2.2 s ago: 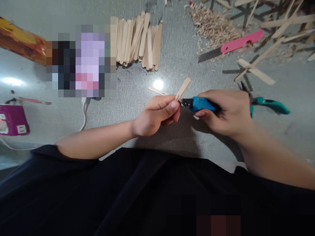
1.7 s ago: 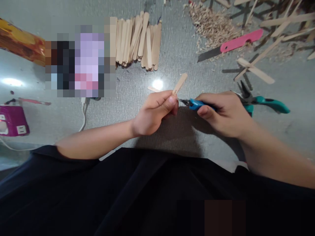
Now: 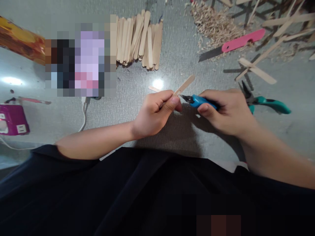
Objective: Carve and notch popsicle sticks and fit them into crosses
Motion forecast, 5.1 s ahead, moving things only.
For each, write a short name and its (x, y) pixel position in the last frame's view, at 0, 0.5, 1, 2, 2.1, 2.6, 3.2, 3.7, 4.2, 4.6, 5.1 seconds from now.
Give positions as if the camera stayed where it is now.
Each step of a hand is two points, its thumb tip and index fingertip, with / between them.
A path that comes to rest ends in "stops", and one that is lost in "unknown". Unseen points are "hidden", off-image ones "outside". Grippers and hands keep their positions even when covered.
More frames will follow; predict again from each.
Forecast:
left hand: (188, 101)/(178, 113) (187, 102)/(179, 113) (186, 106)/(179, 113) (179, 98)/(173, 114) (179, 100)/(177, 113) (179, 97)/(179, 109) (180, 98)/(179, 111) (182, 104)/(180, 113) (184, 105)/(182, 113) (179, 99)/(179, 109) (182, 103)/(179, 111)
right hand: (193, 112)/(204, 112) (194, 110)/(205, 112) (192, 112)/(204, 115) (186, 111)/(193, 103) (185, 112)/(193, 102) (187, 111)/(193, 103) (188, 113)/(193, 105) (191, 113)/(200, 114) (193, 114)/(201, 115) (193, 112)/(202, 112) (191, 114)/(202, 113)

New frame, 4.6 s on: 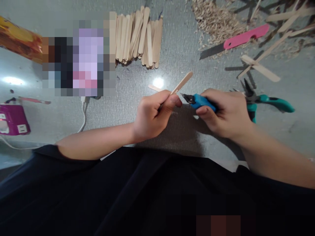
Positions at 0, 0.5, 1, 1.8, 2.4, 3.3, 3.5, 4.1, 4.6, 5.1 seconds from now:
notched wooden popsicle stick: (174, 92) (176, 94) (176, 95) (177, 96) (174, 90) (175, 93) (174, 91) (176, 89) (178, 93) (180, 94)
left hand: (180, 98)/(180, 108) (182, 102)/(180, 111) (183, 103)/(182, 115) (183, 104)/(180, 116) (181, 97)/(179, 111) (183, 101)/(178, 112) (185, 99)/(178, 111) (182, 95)/(179, 110) (187, 93)/(171, 107) (188, 93)/(171, 110)
right hand: (194, 112)/(203, 111) (191, 114)/(203, 112) (191, 114)/(202, 113) (189, 115)/(201, 113) (189, 112)/(196, 102) (189, 113)/(199, 112) (188, 112)/(193, 106) (192, 110)/(196, 105) (193, 112)/(197, 109) (194, 115)/(198, 109)

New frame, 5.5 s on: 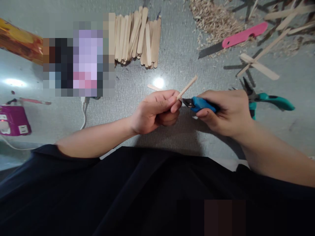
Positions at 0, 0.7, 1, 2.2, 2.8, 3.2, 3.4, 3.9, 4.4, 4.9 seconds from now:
left hand: (184, 91)/(169, 112) (185, 93)/(170, 111) (182, 91)/(169, 108) (185, 94)/(168, 112) (192, 93)/(172, 112) (185, 89)/(169, 107) (186, 87)/(170, 106) (189, 95)/(172, 110) (190, 106)/(176, 115) (188, 104)/(176, 115)
right hand: (193, 115)/(201, 113) (190, 114)/(200, 112) (186, 110)/(194, 102) (192, 113)/(207, 113) (192, 113)/(208, 117) (199, 106)/(208, 114) (193, 108)/(207, 112) (194, 113)/(206, 113) (190, 115)/(200, 109) (191, 115)/(199, 109)

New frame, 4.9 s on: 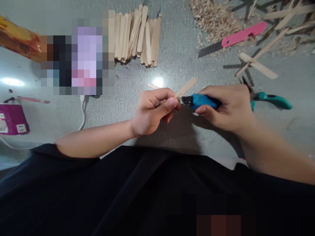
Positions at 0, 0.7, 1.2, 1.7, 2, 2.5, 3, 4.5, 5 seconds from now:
notched wooden popsicle stick: (178, 96) (169, 85) (174, 89) (175, 90) (176, 89) (175, 88) (174, 87) (176, 91) (175, 85)
left hand: (188, 102)/(176, 114) (180, 87)/(173, 100) (185, 97)/(177, 103) (181, 93)/(177, 101) (183, 95)/(176, 100) (186, 95)/(179, 100) (181, 89)/(177, 99) (181, 92)/(175, 102) (178, 86)/(176, 98)
right hand: (190, 113)/(199, 108) (194, 103)/(204, 105) (193, 108)/(199, 107) (190, 111)/(201, 107) (192, 108)/(200, 107) (188, 106)/(197, 102) (187, 104)/(198, 98) (190, 99)/(208, 106) (192, 100)/(204, 107)

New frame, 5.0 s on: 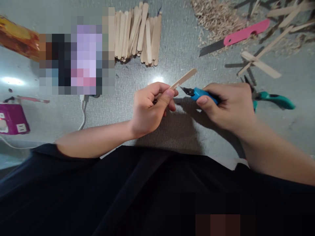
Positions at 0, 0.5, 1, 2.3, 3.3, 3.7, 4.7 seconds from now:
blue utility knife: (204, 96) (204, 96) (205, 98) (203, 107) (199, 114) (204, 110) (202, 111)
notched wooden popsicle stick: (175, 85) (176, 88) (178, 90) (183, 99) (176, 89) (175, 83) (176, 80)
left hand: (179, 86)/(176, 98) (177, 85)/(177, 97) (179, 90)/(177, 96) (177, 100)/(184, 101) (177, 87)/(177, 99) (178, 86)/(178, 95) (182, 85)/(177, 98)
right hand: (193, 100)/(205, 106) (195, 101)/(203, 106) (194, 107)/(200, 104) (201, 109)/(205, 115) (195, 103)/(188, 121) (200, 91)/(189, 114) (194, 94)/(187, 108)

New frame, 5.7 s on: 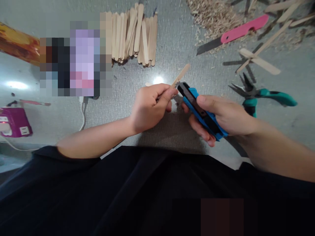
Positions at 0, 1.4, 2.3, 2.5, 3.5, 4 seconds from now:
blue utility knife: (201, 111) (177, 89) (215, 84) (220, 77) (251, 60) (241, 73)
notched wooden popsicle stick: (175, 83) (147, 73) (159, 76) (159, 78) (167, 79) (174, 89)
wooden popsicle stick: hidden hidden (175, 90) (180, 87) (189, 84) (179, 90)
left hand: (182, 86)/(175, 104) (142, 70)/(142, 98) (151, 55)/(144, 97) (153, 59)/(146, 99) (166, 67)/(153, 101) (176, 85)/(160, 109)
right hand: (192, 95)/(185, 113) (175, 97)/(182, 100) (182, 102)/(193, 102) (187, 94)/(198, 101) (199, 87)/(213, 93) (184, 96)/(201, 103)

